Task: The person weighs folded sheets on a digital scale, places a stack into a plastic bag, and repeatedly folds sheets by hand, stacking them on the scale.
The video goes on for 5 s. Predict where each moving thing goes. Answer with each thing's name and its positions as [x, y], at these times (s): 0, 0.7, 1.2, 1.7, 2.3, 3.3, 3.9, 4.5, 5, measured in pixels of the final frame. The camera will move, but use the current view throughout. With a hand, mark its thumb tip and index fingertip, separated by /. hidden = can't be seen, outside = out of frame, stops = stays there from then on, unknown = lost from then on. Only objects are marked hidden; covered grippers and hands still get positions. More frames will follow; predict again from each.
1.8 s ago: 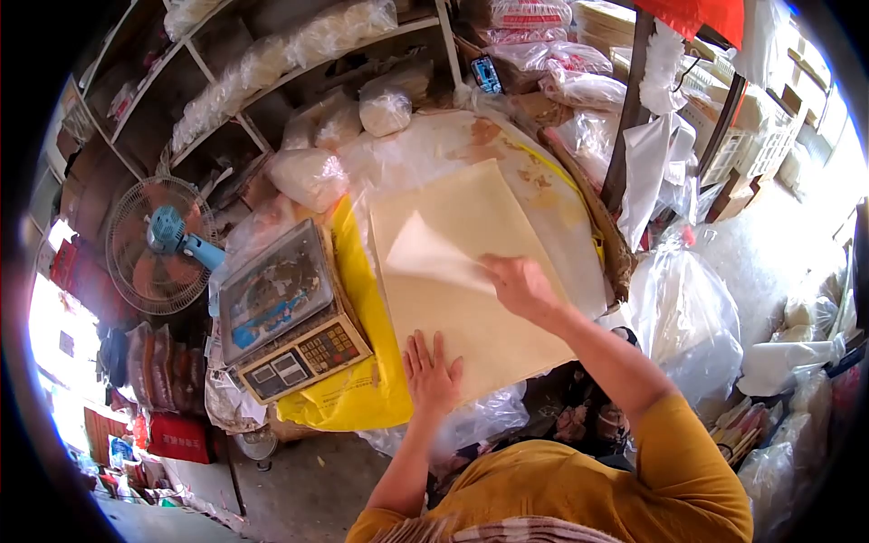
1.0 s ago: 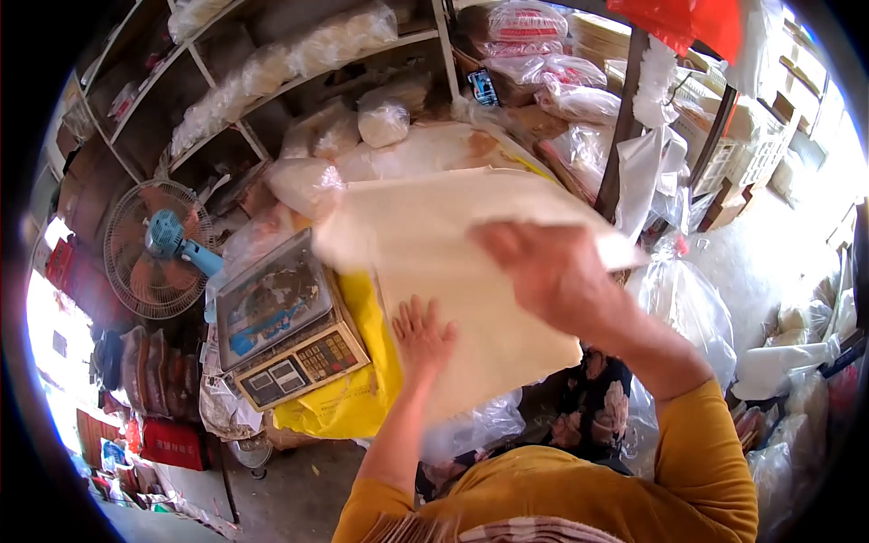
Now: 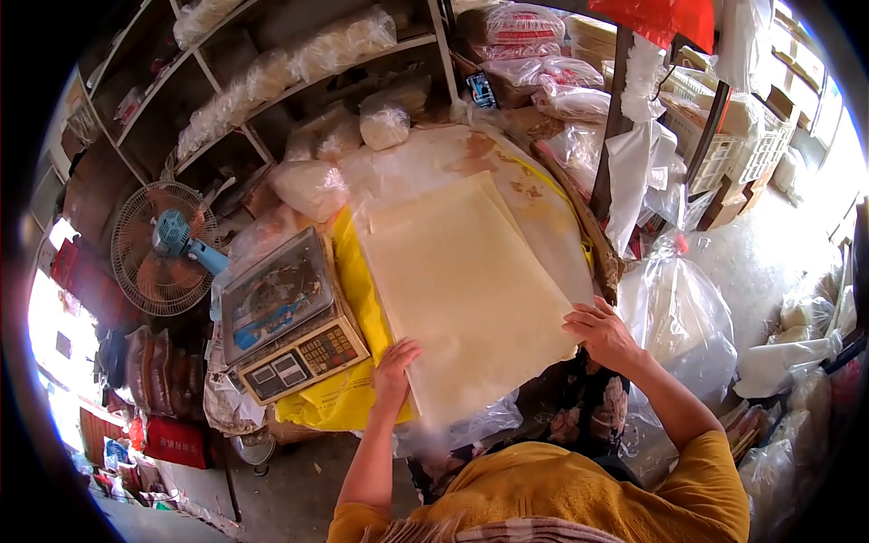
thin cream-colored sheet: [464, 299] [466, 312] [460, 286] [457, 282] [459, 280] [460, 284] [434, 315] [460, 307] [460, 317]
left hand: [414, 362]/[419, 350] [405, 376]/[411, 369] [416, 333]/[395, 311] [456, 352]/[438, 322] [452, 349]/[439, 323] [436, 358]/[434, 330] [402, 353]/[365, 329] [456, 364]/[437, 328] [417, 333]/[403, 323]
right hand: [584, 338]/[569, 329] [594, 343]/[587, 329] [531, 270]/[540, 253] [532, 272]/[538, 255] [532, 273]/[538, 255] [512, 313]/[512, 289] [495, 352]/[464, 339] [504, 318]/[515, 289] [517, 315]/[528, 303]

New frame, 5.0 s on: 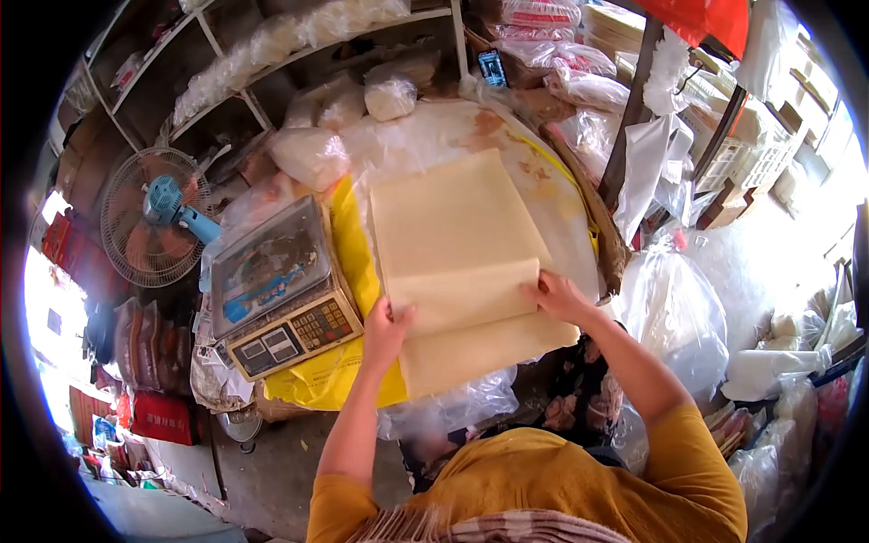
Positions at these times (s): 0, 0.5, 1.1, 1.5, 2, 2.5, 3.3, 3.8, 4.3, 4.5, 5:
thin cream-colored sheet: [462, 296] [467, 292] [292, 247] [286, 263] stops
thin cream-colored sheet: hidden hidden [458, 277] [458, 277] [461, 269] [442, 171] [467, 297] [461, 267] [467, 271] [471, 263] [465, 304]
left hand: [418, 310]/[403, 300] [446, 298]/[420, 271] [292, 293]/[273, 265] [340, 342]/[312, 321] [433, 365]/[433, 347] unknown
right hand: [522, 297]/[532, 285] [494, 292]/[494, 262] [486, 348]/[478, 327] [448, 373]/[445, 372] [455, 340]/[456, 315] [513, 183]/[489, 163] [593, 328]/[584, 316] [544, 291]/[548, 264] [513, 319]/[510, 292] [457, 340]/[441, 308] [520, 345]/[513, 334]

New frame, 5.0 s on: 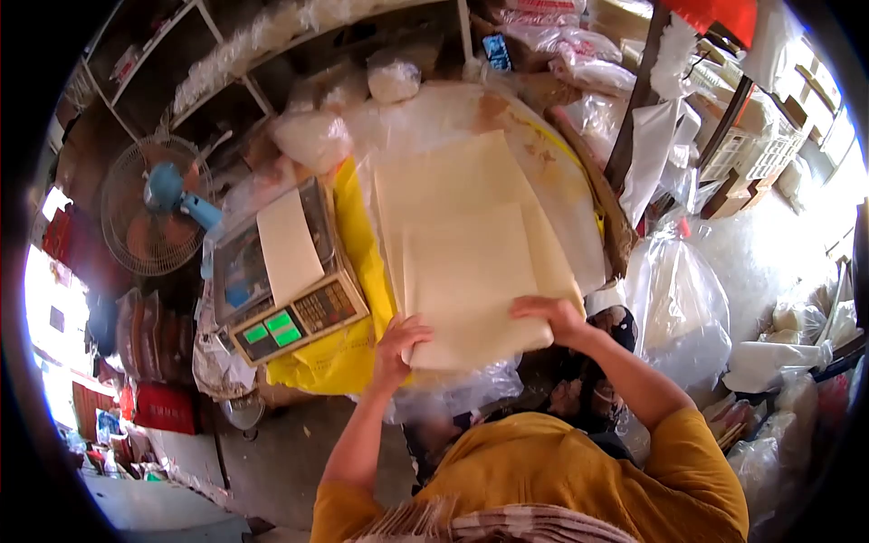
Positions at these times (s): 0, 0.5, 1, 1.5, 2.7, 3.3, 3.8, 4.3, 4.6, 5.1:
thin cream-colored sheet: [471, 285] [461, 270] [462, 271] [478, 289] [471, 274] [330, 230] [287, 240] stops
left hand: [430, 350]/[427, 338] [464, 332]/[439, 293] [463, 332]/[440, 292] [424, 334]/[423, 314] [456, 286]/[438, 258] [329, 288]/[296, 256] [271, 273]/[259, 250] [307, 287]/[298, 249] [304, 275]/[287, 242] [420, 372]/[395, 342]
right hand: [527, 327]/[519, 315] [517, 294]/[525, 252] [503, 326]/[496, 268] [538, 308]/[536, 284] [510, 267]/[518, 237] [447, 298]/[445, 274] [477, 309]/[469, 295] [478, 309]/[468, 299] [477, 309]/[468, 300] [445, 346]/[440, 340]

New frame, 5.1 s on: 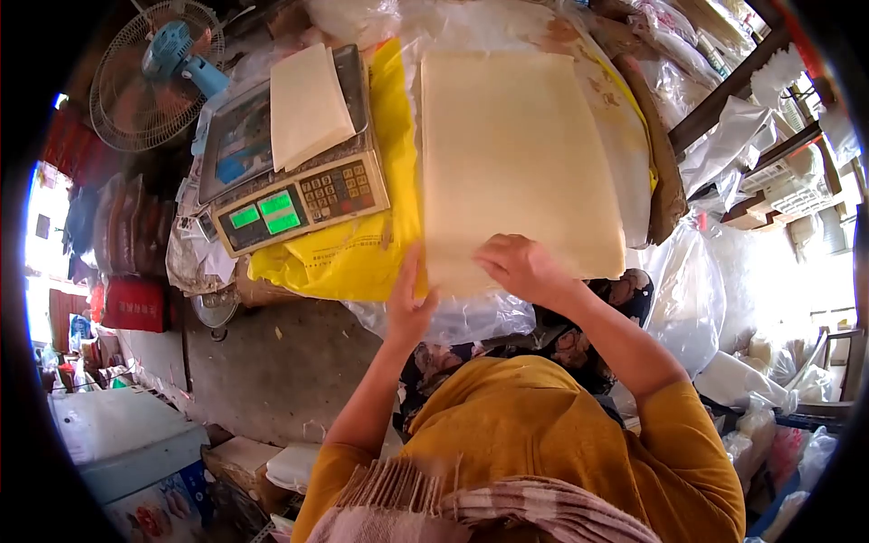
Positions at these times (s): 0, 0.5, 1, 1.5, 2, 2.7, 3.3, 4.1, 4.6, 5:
thin cream-colored sheet: [516, 166] [517, 164] [518, 156] [512, 153] [543, 143] [510, 173] [512, 162] [508, 195] [499, 189] [503, 190]
left hand: [438, 289]/[417, 248] [437, 292]/[414, 245] [457, 287]/[463, 269] [507, 214]/[467, 174] [490, 209]/[458, 176] [440, 210]/[429, 190] [473, 248]/[477, 213] [450, 252]/[443, 216] [474, 242]/[472, 205] [460, 186]/[438, 161]
right hand: [485, 265]/[479, 256] [465, 278]/[467, 275] [494, 244]/[511, 242] [553, 219]/[535, 197] [585, 235]/[561, 201] [608, 208]/[608, 198] [560, 226]/[563, 195] [573, 255]/[566, 238] [547, 234]/[558, 180] [576, 198]/[586, 198]

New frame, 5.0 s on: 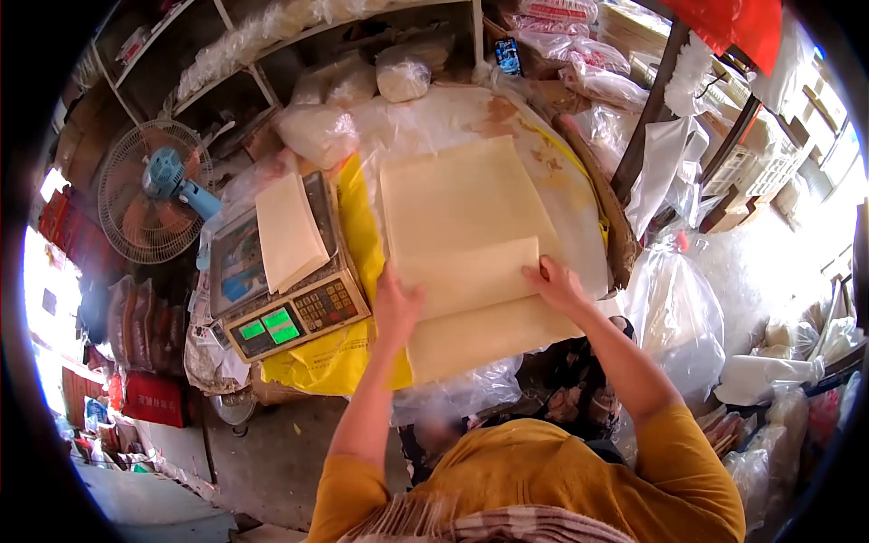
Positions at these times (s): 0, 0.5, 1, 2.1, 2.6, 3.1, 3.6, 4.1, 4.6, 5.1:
thin cream-colored sheet: [466, 280] [470, 274] [294, 201] [287, 227] stops
thin cream-colored sheet: hidden hidden [467, 254] [467, 254] [467, 259] [446, 181] [481, 265] [481, 290] [471, 259] [474, 259]
left hand: [423, 287]/[402, 268] [439, 283]/[406, 257] [303, 258]/[268, 224] [417, 370]/[397, 341] [428, 362]/[427, 331] [467, 311]/[435, 284] [442, 315]/[427, 290] [394, 333]/[393, 328] [459, 332]/[438, 300] [416, 333]/[415, 315]
right hand: [525, 274]/[538, 269] [502, 279]/[508, 250] [484, 318]/[481, 291] [428, 366]/[428, 361] [466, 296]/[467, 287] [509, 194]/[491, 176] [512, 348]/[488, 332] [596, 310]/[591, 292] [545, 266]/[558, 242] [508, 306]/[512, 275]

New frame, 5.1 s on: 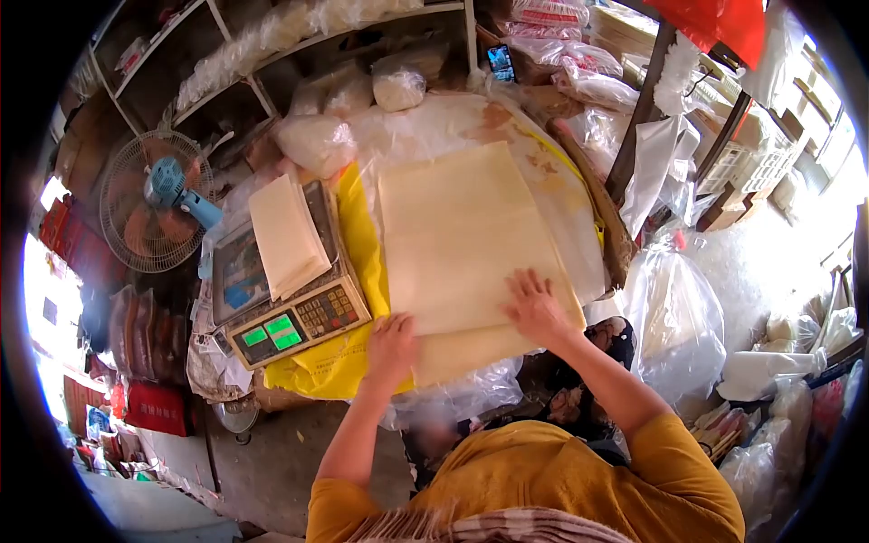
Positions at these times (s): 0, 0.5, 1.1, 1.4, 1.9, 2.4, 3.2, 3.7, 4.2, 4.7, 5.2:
thin cream-colored sheet: [471, 262] [447, 300] [456, 285] [461, 282] [464, 280] [469, 276] [282, 236] stops
left hand: [416, 337]/[415, 319] [403, 333]/[382, 309] [454, 343]/[429, 302] [419, 338]/[411, 313] [437, 292]/[421, 269] [457, 315]/[436, 297] [273, 255]/[256, 240] [414, 369]/[390, 342] [424, 383]/[401, 349] stops
right hand: [506, 308]/[509, 278] [509, 333]/[495, 317] [505, 303]/[515, 266] [522, 332]/[503, 288] [507, 265]/[520, 243] [509, 294]/[521, 271] [416, 347]/[402, 326] [453, 506]/[441, 495] [444, 369]/[444, 368] stops

